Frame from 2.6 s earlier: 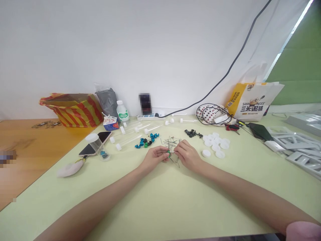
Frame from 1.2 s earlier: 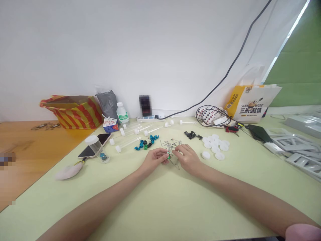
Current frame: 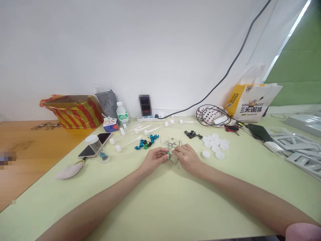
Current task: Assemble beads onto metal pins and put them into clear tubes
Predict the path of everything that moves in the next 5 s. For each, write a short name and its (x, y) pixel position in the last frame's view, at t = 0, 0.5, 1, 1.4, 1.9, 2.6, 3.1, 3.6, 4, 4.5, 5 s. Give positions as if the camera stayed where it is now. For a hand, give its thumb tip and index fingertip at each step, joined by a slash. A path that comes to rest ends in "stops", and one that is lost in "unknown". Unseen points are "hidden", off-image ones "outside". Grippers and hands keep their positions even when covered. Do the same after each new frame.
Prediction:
metal pin with green bead: (169, 154) (167, 153) (165, 152) (163, 150) (162, 150) (163, 152) (163, 152) (164, 153) (165, 152) (169, 153) (168, 152)
small black bead: hidden hidden hidden hidden hidden hidden hidden (190, 138) (177, 149) (173, 153) (172, 153)
left hand: (169, 156)/(170, 153) (169, 154)/(167, 152) (166, 151)/(166, 149) (163, 149)/(164, 147) (164, 148)/(163, 148) (165, 149)/(164, 148) (164, 149)/(163, 148) (164, 149)/(163, 148) (166, 151)/(165, 149) (168, 155)/(166, 151) (168, 155)/(165, 152)
right hand: (179, 153)/(173, 154) (180, 151)/(174, 151) (180, 152)/(177, 153) (181, 152)/(177, 153) (183, 153)/(179, 154) (189, 141)/(188, 138) (188, 142)/(188, 140) (192, 140)/(188, 139) (178, 151)/(177, 151) (176, 158)/(174, 153) (175, 157)/(173, 153)

